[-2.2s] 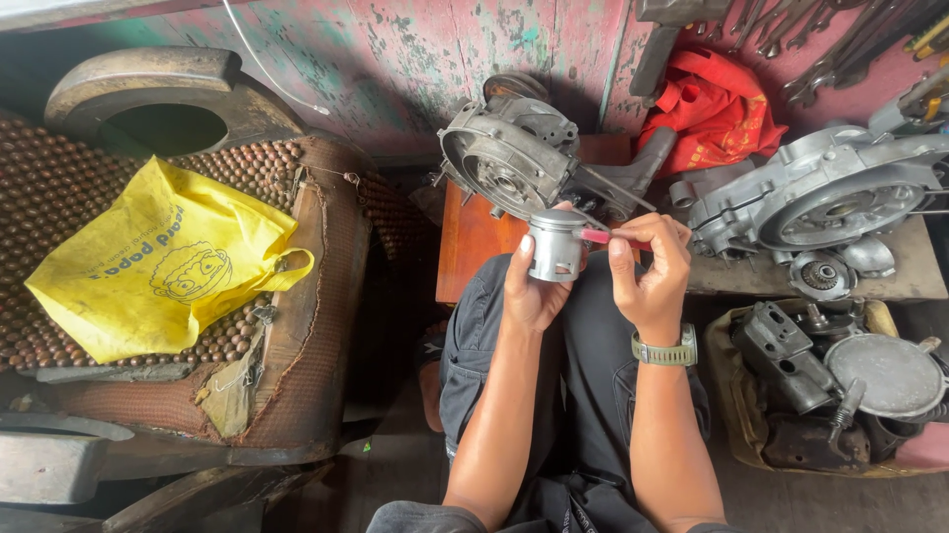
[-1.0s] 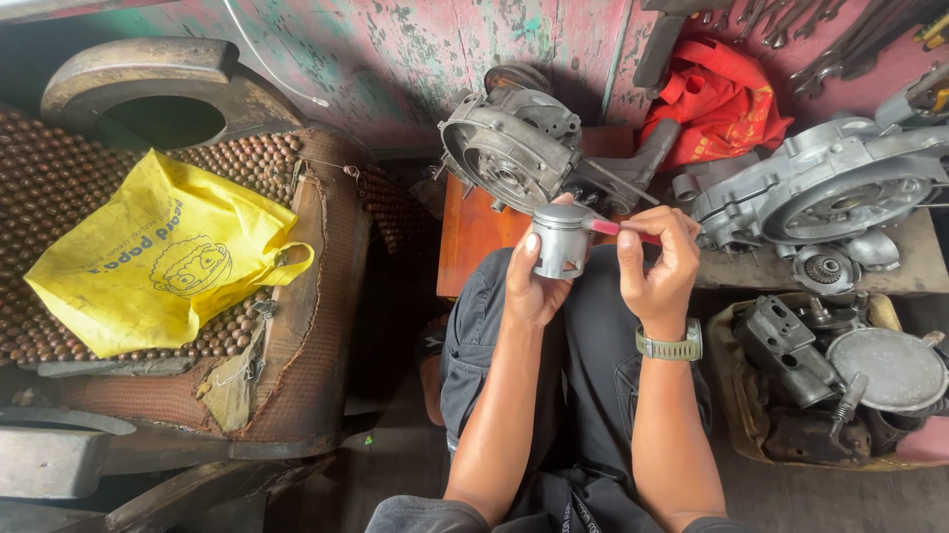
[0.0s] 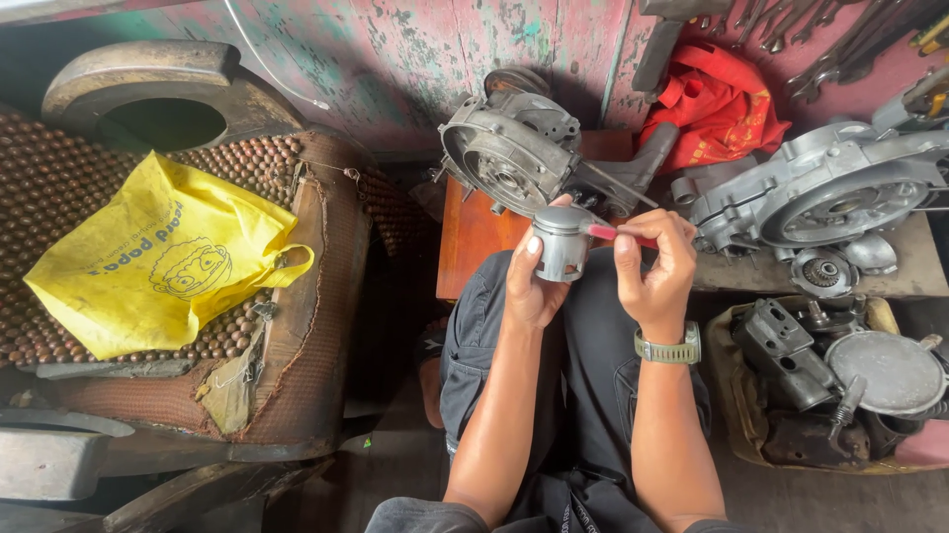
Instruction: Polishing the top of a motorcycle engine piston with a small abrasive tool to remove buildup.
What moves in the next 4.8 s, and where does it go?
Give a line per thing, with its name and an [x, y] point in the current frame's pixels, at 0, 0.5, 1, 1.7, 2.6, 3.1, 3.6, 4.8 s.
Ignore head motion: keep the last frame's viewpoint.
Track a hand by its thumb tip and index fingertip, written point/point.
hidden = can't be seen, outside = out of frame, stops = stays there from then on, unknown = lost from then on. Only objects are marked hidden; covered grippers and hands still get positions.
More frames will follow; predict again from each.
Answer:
silver metal piston: [560, 244] [549, 223] [511, 183] [540, 224] [556, 248] [548, 246] [553, 250] [545, 245]
red toothbrush-like tool: [635, 238] [623, 209] [595, 136] [610, 217] [619, 244] [631, 238] [618, 256] [620, 241]
left hand: [535, 240]/[564, 191] [521, 210]/[551, 166] [473, 180]/[514, 132] [515, 228]/[534, 177] [530, 238]/[559, 191] [519, 235]/[551, 188] [525, 242]/[561, 192] [525, 236]/[546, 193]
right hand: [621, 232]/[620, 239] [592, 207]/[598, 205] [536, 159]/[557, 150] [594, 214]/[584, 218] [597, 241]/[591, 244] [611, 234]/[599, 236] [613, 236]/[591, 247] [614, 246]/[608, 239]

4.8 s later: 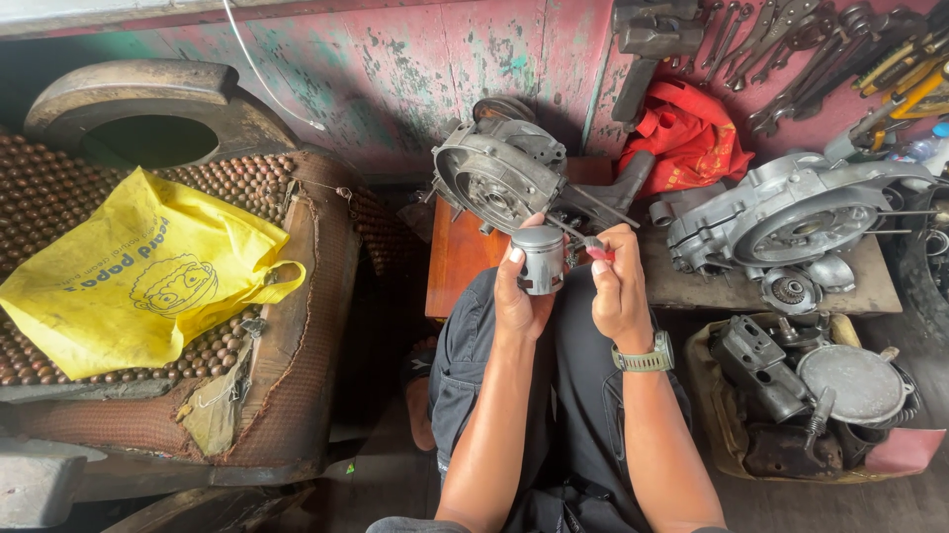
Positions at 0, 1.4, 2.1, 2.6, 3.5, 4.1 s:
right hand: [603, 261]/[597, 255] [598, 246]/[591, 246] [587, 246]/[577, 243] [590, 244]/[581, 240] [592, 241]/[586, 227] [591, 244]/[588, 225]

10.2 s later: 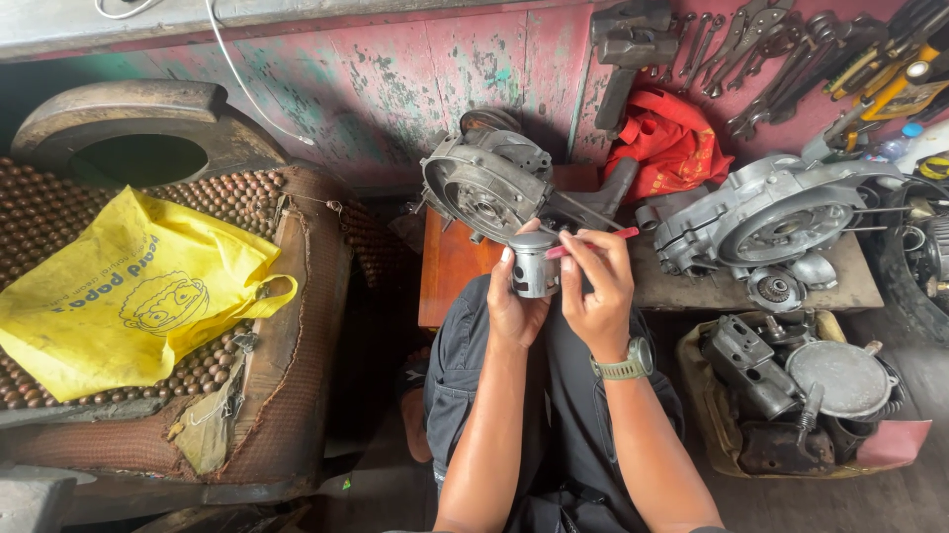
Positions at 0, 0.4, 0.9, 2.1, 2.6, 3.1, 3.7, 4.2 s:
right hand: [569, 255]/[562, 233] [570, 253]/[565, 235] [556, 260]/[551, 241] [560, 258]/[555, 239] [561, 257]/[558, 238] [561, 257]/[558, 240] [567, 257]/[565, 239] [545, 268]/[542, 250]

